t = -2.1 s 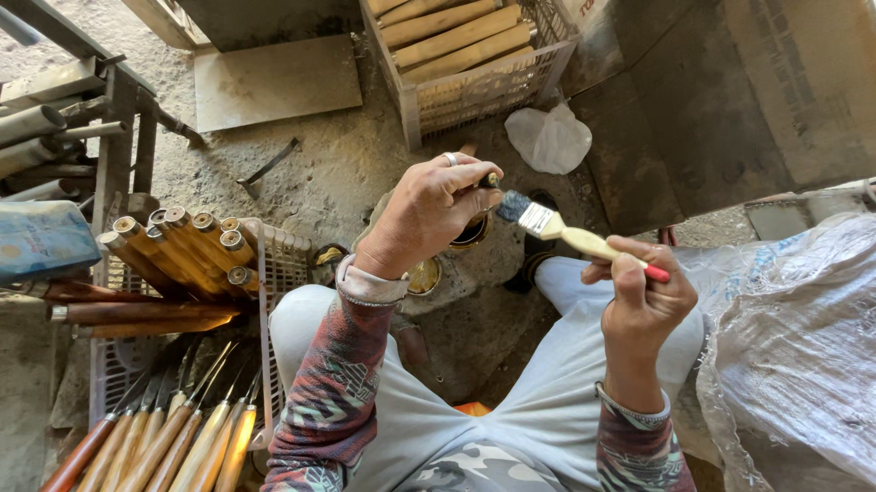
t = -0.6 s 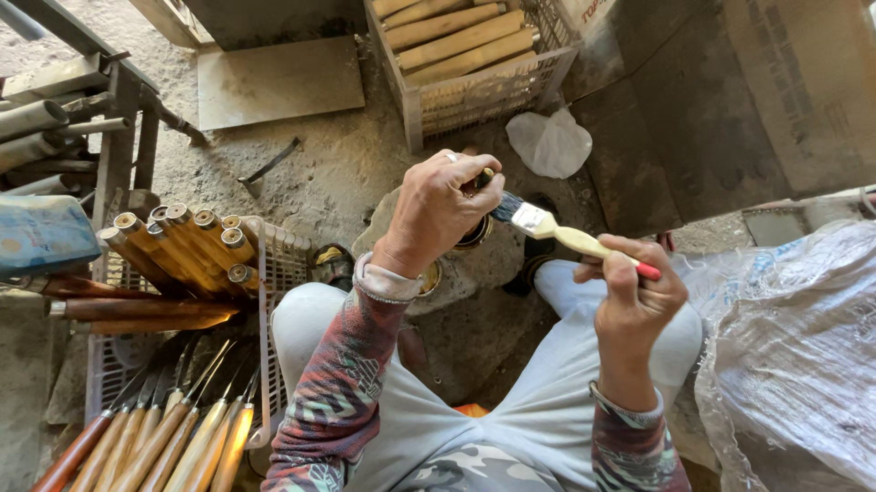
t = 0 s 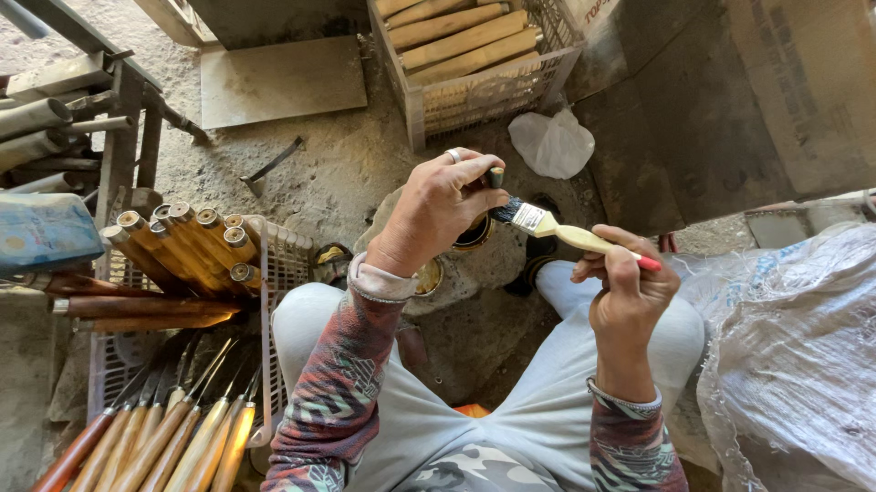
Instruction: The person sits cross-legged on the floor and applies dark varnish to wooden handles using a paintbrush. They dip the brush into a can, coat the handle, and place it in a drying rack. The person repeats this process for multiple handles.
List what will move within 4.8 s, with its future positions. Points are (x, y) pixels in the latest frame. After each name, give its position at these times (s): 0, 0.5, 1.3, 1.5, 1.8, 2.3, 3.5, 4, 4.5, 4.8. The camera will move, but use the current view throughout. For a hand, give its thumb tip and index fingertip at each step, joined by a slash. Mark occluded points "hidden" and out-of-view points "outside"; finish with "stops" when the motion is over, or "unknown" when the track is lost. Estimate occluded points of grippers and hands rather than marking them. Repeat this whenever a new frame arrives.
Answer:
paintbrush with red-tipped pale handle: (567, 235) (567, 245) (580, 229) (565, 231) (548, 232) (525, 243) (540, 234) (536, 233) (573, 225) (615, 224)
wooden handle with metal ferrule on a green-gripped holder: (486, 202) (490, 207) (562, 192) (570, 182) (586, 173) (586, 173) (548, 185) (544, 199) (535, 207) (532, 221)
left hand: (505, 201)/(500, 165) (511, 193)/(503, 159) (604, 121)/(576, 109) (622, 100)/(587, 85) (648, 69)/(624, 30) (642, 50)/(600, 55) (594, 90)/(575, 62) (574, 99)/(565, 85) (562, 130)/(560, 103) (555, 148)/(556, 112)
right hand: (616, 251)/(599, 233) (618, 263)/(601, 246) (632, 255)/(616, 236) (610, 253)/(594, 238) (589, 251)/(575, 238) (558, 250)/(546, 242) (564, 232)/(552, 229) (558, 232)/(546, 227) (612, 227)/(592, 219) (676, 234)/(650, 219)

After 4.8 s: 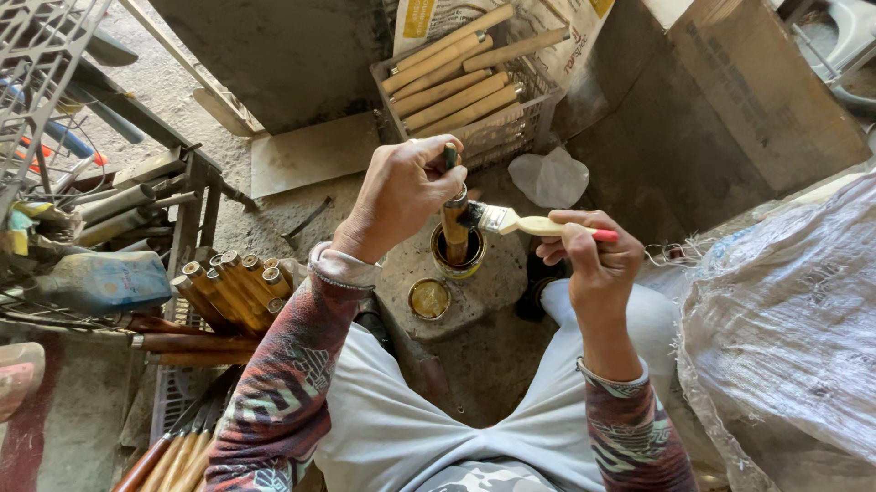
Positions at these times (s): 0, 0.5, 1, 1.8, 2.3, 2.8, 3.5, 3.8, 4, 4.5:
paintbrush with red-tipped pale handle: (528, 224) (529, 254) (512, 262) (513, 238) (547, 220) (507, 259) (511, 257) (508, 250) (506, 239) (557, 213)
wooden handle with metal ferrule on a green-gripped holder: (456, 225) (452, 214) (450, 202) (450, 210) (451, 218) (446, 214) (448, 201) (453, 204) (450, 209) (451, 218)
left hand: (460, 169)/(459, 145) (454, 160)/(458, 136) (447, 140)/(455, 111) (448, 158)/(455, 130) (446, 169)/(456, 141) (446, 169)/(455, 141) (443, 149)/(455, 119) (442, 152)/(460, 127) (446, 163)/(461, 137) (448, 169)/(457, 143)
right hand: (574, 225)/(556, 218) (562, 251)/(550, 246) (535, 261)/(526, 258) (548, 238)/(534, 231) (602, 237)/(585, 224) (526, 258)/(520, 254) (529, 256)/(522, 252) (527, 247)/(519, 244) (535, 237)/(523, 232) (610, 232)/(594, 218)

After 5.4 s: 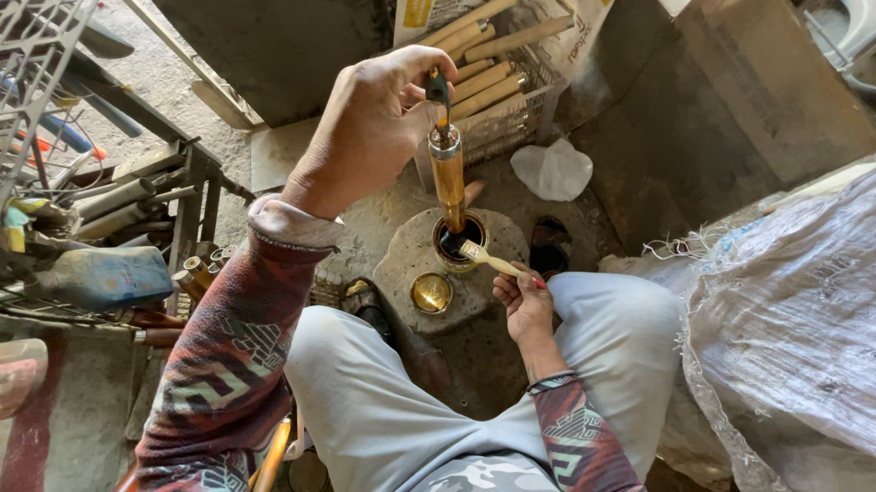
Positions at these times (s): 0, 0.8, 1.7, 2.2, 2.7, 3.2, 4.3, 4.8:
paintbrush with red-tipped pale handle: (494, 262) (497, 264) (499, 264) (500, 262) (497, 267) (463, 270) (462, 296) (453, 288)
wooden handle with metal ferrule on a green-gripped holder: (449, 175) (444, 188) (436, 206) (400, 238) (380, 269) (374, 278) (392, 273) (403, 267)
left hand: (441, 103)/(452, 78) (429, 120)/(441, 92) (421, 133)/(435, 105) (383, 196)/(391, 165) (366, 233)/(370, 207) (369, 260)/(370, 237) (367, 255)/(364, 233) (374, 251)/(373, 229)
right hand: (526, 275)/(517, 268) (528, 277)/(519, 268) (529, 275)/(520, 268) (528, 266)/(521, 260) (522, 267)/(516, 262) (484, 298)/(468, 280) (474, 297)/(470, 293) (472, 293)/(465, 284)

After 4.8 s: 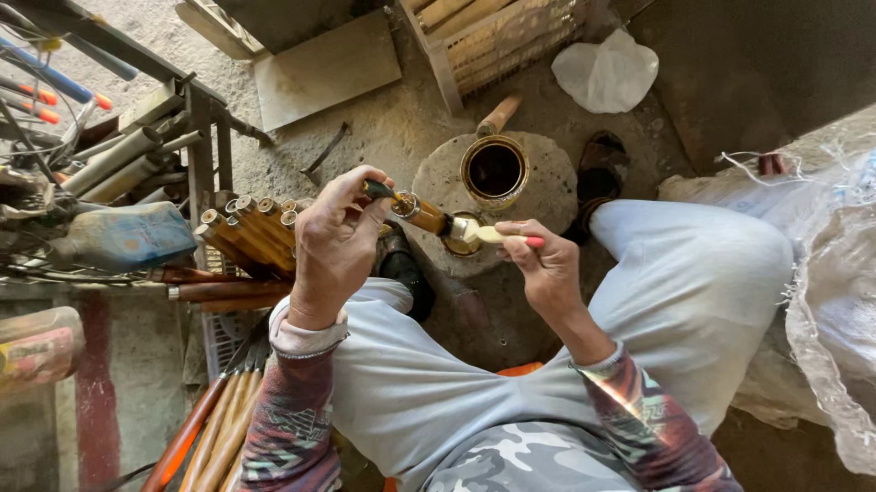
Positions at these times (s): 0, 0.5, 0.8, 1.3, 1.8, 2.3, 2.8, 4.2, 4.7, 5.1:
paintbrush with red-tipped pale handle: (486, 234) (515, 229) (498, 233) (491, 224) (505, 233) (491, 235) (497, 217) (508, 239) (489, 238) (489, 239)
left hand: (387, 199)/(383, 172) (393, 201)/(391, 179) (398, 204)/(396, 182) (392, 209)/(396, 188) (389, 193)/(380, 186) (392, 205)/(375, 179) (389, 205)/(375, 188) (390, 209)/(384, 189) (379, 201)/(369, 180) (370, 203)/(364, 182)
right hand: (510, 239)/(500, 229) (532, 233)/(526, 225) (512, 232)/(506, 229) (519, 226)/(506, 218) (520, 235)/(512, 229) (501, 230)/(495, 227) (547, 222)/(528, 213) (524, 235)/(518, 229) (498, 238)/(495, 231) (497, 239)/(495, 230)

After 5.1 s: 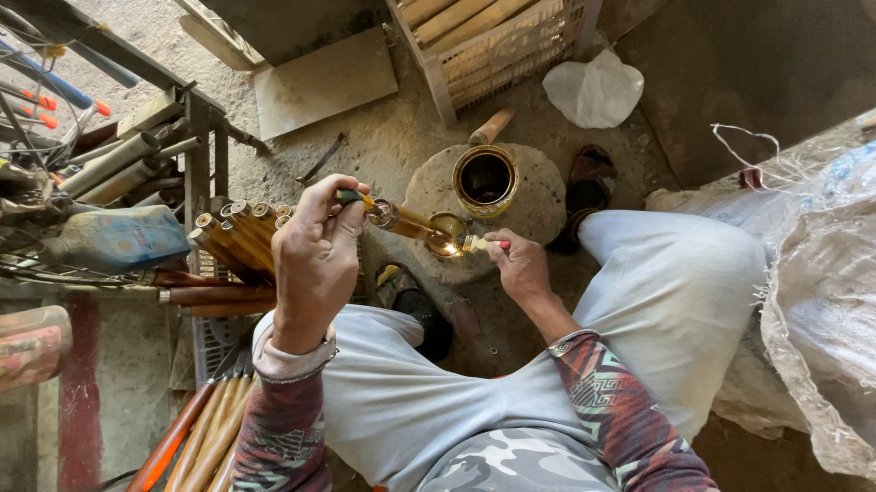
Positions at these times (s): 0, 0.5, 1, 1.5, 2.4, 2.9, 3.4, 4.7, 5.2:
paintbrush with red-tipped pale handle: (480, 245) (483, 247) (471, 240) (493, 240) (460, 233) (484, 240) (462, 235) (465, 239) (476, 217)
wooden handle with metal ferrule on a green-gripped holder: (407, 223) (412, 223) (408, 223) (401, 227) (397, 224) (396, 226) (391, 227) (385, 234) (387, 241)
left hand: (361, 204)/(355, 183) (374, 197)/(369, 177) (378, 205)/(375, 184) (363, 214)/(360, 189) (375, 206)/(372, 194) (359, 199)/(350, 182) (358, 212)/(348, 195) (340, 224)/(330, 204) (344, 231)/(337, 208)
right hand: (488, 245)/(487, 236) (490, 246)/(485, 239) (483, 239)/(476, 232) (529, 248)/(516, 238) (487, 237)/(475, 228) (507, 240)/(498, 231) (477, 233)/(472, 228) (481, 235)/(474, 230) (536, 219)/(513, 210)

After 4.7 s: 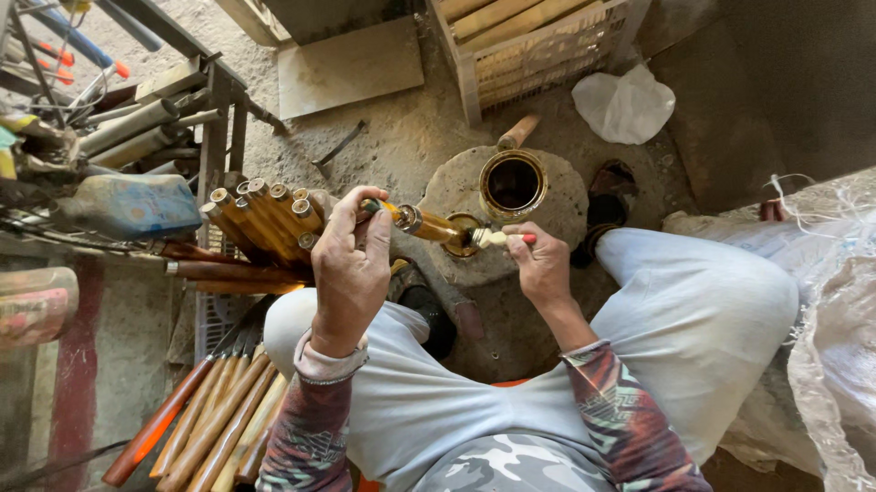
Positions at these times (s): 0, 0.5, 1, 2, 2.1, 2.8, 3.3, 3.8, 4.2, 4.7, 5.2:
paintbrush with red-tipped pale handle: (494, 239) (522, 220) (515, 240) (519, 246) (524, 239) (519, 235) (518, 242) (510, 248) (519, 242) (501, 228) (504, 231)
left hand: (386, 212)/(378, 190) (391, 219)/(387, 195) (388, 219)/(385, 195) (397, 213)/(383, 196) (392, 209)/(378, 194) (408, 202)/(396, 187) (418, 205)/(401, 171) (417, 191)/(394, 174) (409, 178)/(384, 170) (420, 177)/(395, 176) (419, 169)/(404, 173)
right hand: (511, 237)/(504, 231) (585, 228)/(562, 217) (562, 236)/(545, 228) (564, 243)/(547, 234) (573, 246)/(556, 236) (571, 248)/(553, 236) (563, 246)/(547, 238) (551, 251)/(537, 243) (561, 250)/(547, 241) (553, 247)/(537, 234) (559, 247)/(542, 235)

